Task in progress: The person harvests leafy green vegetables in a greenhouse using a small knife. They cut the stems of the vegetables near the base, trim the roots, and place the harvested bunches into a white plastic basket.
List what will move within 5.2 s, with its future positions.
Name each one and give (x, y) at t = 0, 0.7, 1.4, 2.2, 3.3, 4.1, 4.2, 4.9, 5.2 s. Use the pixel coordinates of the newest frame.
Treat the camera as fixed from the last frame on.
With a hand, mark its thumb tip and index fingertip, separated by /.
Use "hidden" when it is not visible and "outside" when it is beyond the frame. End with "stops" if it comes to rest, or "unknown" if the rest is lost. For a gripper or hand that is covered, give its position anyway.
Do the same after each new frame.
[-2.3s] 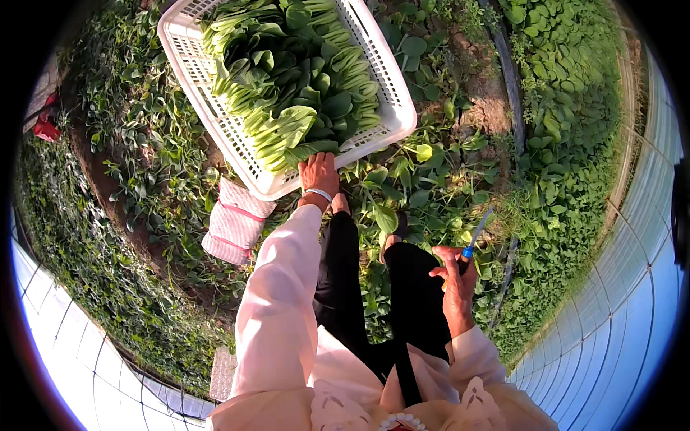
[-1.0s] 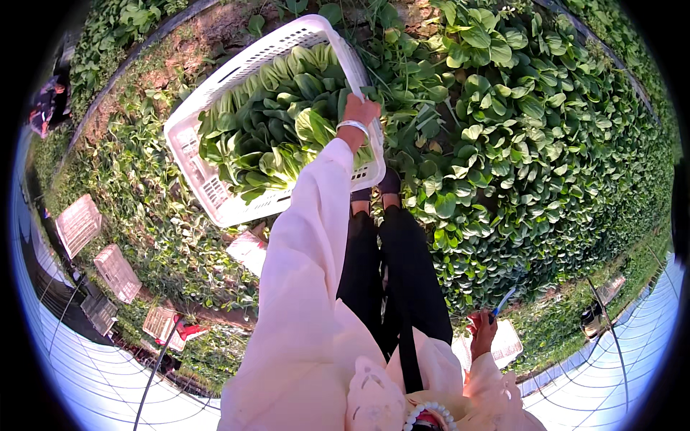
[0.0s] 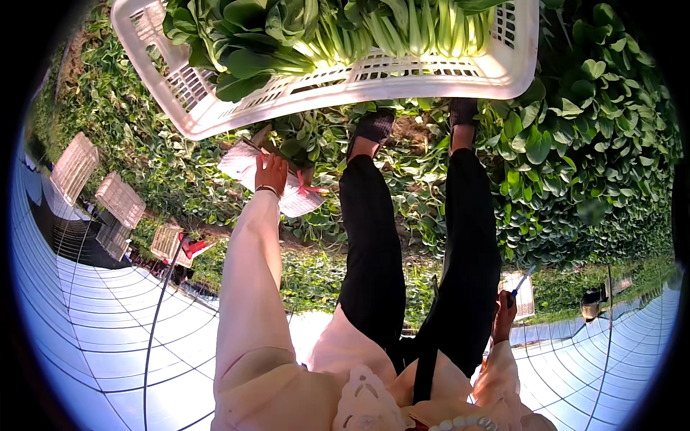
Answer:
curved knife with blue collar: (514, 292) (445, 306) (454, 267) (498, 231) (475, 196) (500, 147) (500, 151) (499, 170) (514, 188)
small wooden stool with pink cushion: (272, 179) (260, 176) (357, 228) hidden hidden (367, 165) stops
bunch of bok choy: hidden hidden hidden hidden (541, 156) (530, 136) (529, 136) (526, 159) (517, 182)
left hand: (279, 177)/(281, 162) (273, 194)/(269, 190) (343, 188)/(343, 179) (368, 141)/(371, 134) (515, 157)/(520, 161) (518, 132)/(527, 138) (518, 132)/(527, 137) (516, 155)/(520, 159) (506, 185)/(525, 188)
right hand: (505, 289)/(503, 290) (438, 300)/(435, 301) (450, 266)/(446, 267) (497, 228)/(497, 223) (471, 200)/(470, 195) (495, 148)/(492, 143) (495, 147)/(493, 140) (498, 175)/(486, 165) (509, 193)/(502, 181)

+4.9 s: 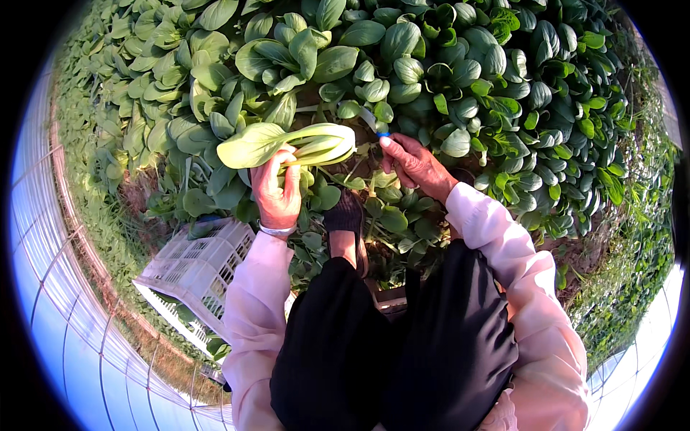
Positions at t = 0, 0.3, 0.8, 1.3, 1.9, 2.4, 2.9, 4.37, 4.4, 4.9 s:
curved knife with blue collar: (383, 134) (374, 125) (384, 120) (345, 91) (357, 97) (352, 91) (348, 85) (345, 97) (346, 102) (380, 34)
bunch of bok choy: (291, 145) (319, 164) (311, 114) (291, 106) (299, 96) (294, 82) (292, 80) (288, 89) (286, 90) (253, 107)
left hand: (297, 164)/(294, 159) (316, 200)/(291, 175) (313, 113)/(324, 94) (289, 121)/(293, 92) (288, 112)/(305, 74) (288, 105)/(296, 61) (288, 107)/(289, 67) (288, 105)/(273, 78) (288, 104)/(273, 80) (248, 118)/(249, 85)
right hand: (384, 143)/(382, 157) (364, 157)/(370, 153) (380, 130)/(388, 138) (347, 111)/(349, 99) (356, 104)/(363, 105) (346, 98)/(353, 101) (342, 104)/(353, 95) (342, 107)/(353, 98) (345, 112)/(354, 107) (348, 72)/(354, 60)

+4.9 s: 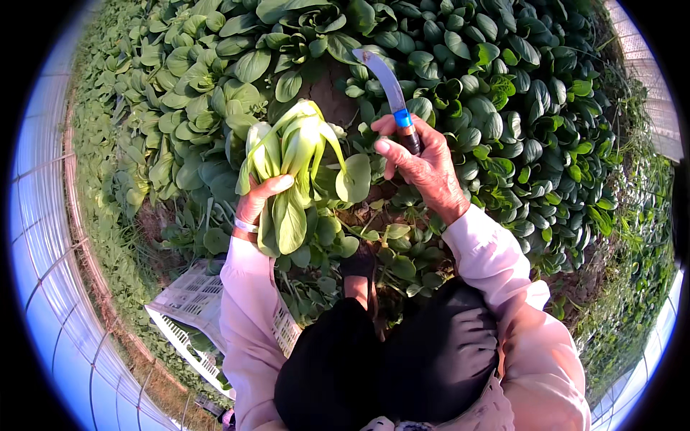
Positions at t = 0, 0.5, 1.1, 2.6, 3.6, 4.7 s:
curved knife with blue collar: (402, 117) (365, 99) (214, 200) (374, 166) (340, 173) (336, 182)
bunch of bok choy: (291, 167) (308, 200) (272, 256) (366, 230) (294, 193) (278, 209)
left hand: (289, 177)/(287, 146) (275, 212)/(267, 168) (284, 250)/(263, 198) (350, 243)/(355, 221) (282, 209)/(281, 188) (278, 227)/(272, 203)
right hand: (378, 151)/(380, 137) (333, 177)/(338, 114) (229, 272)/(231, 201) (371, 186)/(381, 183) (342, 187)/(344, 175) (332, 189)/(340, 184)

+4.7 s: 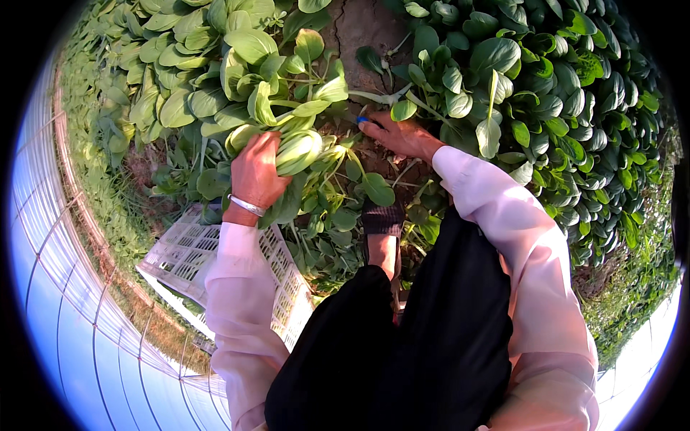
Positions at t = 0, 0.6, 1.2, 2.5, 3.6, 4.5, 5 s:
curved knife with blue collar: (362, 120) (88, 277) (149, 424) outside (177, 369) (173, 347) (168, 344)
bunch of bok choy: (286, 151) (175, 391) outside outside (260, 372) (264, 334) (270, 340)
left hand: (285, 173)/(279, 143) (179, 339)/(155, 281) (228, 425)/(155, 391) (227, 412)/(199, 382) (262, 369)/(254, 361) (284, 326)/(276, 318) (284, 331)/(283, 326)
right hand: (358, 128)/(365, 122) (126, 332)/(136, 273) (186, 427)/(171, 417) outside/(177, 419) (184, 378)/(196, 349) (181, 353)/(203, 327) (178, 352)/(201, 328)

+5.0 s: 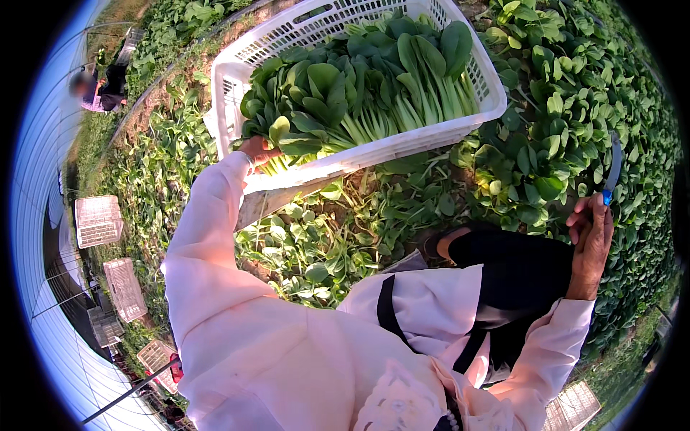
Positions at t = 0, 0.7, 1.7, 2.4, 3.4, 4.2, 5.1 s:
curved knife with blue collar: (607, 195) (608, 197) (603, 203) (604, 203) (602, 206) (598, 204) (643, 256)
bunch of bok choy: (270, 135) (276, 124) (268, 129) (284, 119) (284, 119) (284, 119) hidden
loose dark green leaf: hidden hidden hidden hidden (305, 115) (341, 130) (423, 208)
left hand: (287, 152)/(277, 147) (284, 154)/(280, 139) (248, 141)/(256, 137) (303, 128)/(301, 115) (296, 126)/(302, 108) (332, 136)/(339, 133) (398, 216)/(414, 192)
right hand: (603, 198)/(589, 201) (604, 199)/(592, 206) (602, 206)/(589, 212) (601, 205)/(588, 211) (595, 208)/(585, 214) (592, 206)/(584, 212) (637, 256)/(625, 261)

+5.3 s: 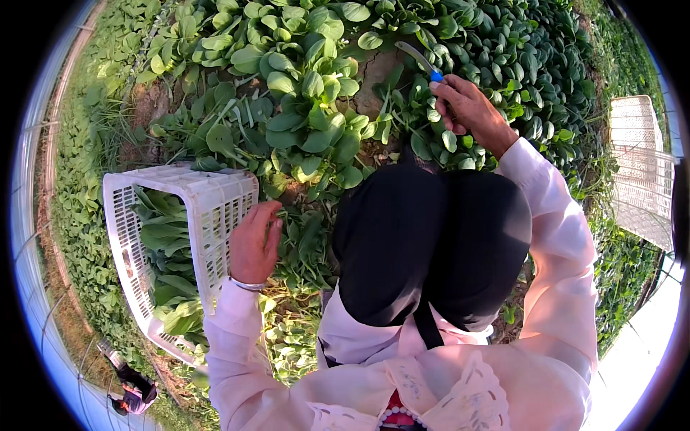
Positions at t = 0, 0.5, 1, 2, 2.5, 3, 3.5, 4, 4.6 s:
curved knife with blue collar: (436, 78) (360, 116) (336, 124) (351, 110) (334, 109) (329, 105) (335, 119) (383, 53) (398, 59)
bunch of bok choy: (307, 108) (307, 108) (298, 106) (321, 104) (288, 95) (288, 100) (281, 101) (339, 95) (365, 89)
left hand: (283, 226)/(280, 208) (302, 120)/(303, 107) (300, 127)/(288, 122) (327, 119)/(333, 108) (289, 107)/(295, 101) (283, 124)/(292, 104) (283, 124)/(286, 107) (331, 91)/(340, 81) (361, 65)/(366, 58)
right hand: (430, 85)/(434, 98) (360, 117)/(362, 125) (334, 126)/(338, 132) (350, 113)/(353, 117) (334, 113)/(340, 116) (328, 109)/(334, 116) (336, 120)/(339, 126) (378, 65)/(364, 60) (387, 71)/(385, 66)

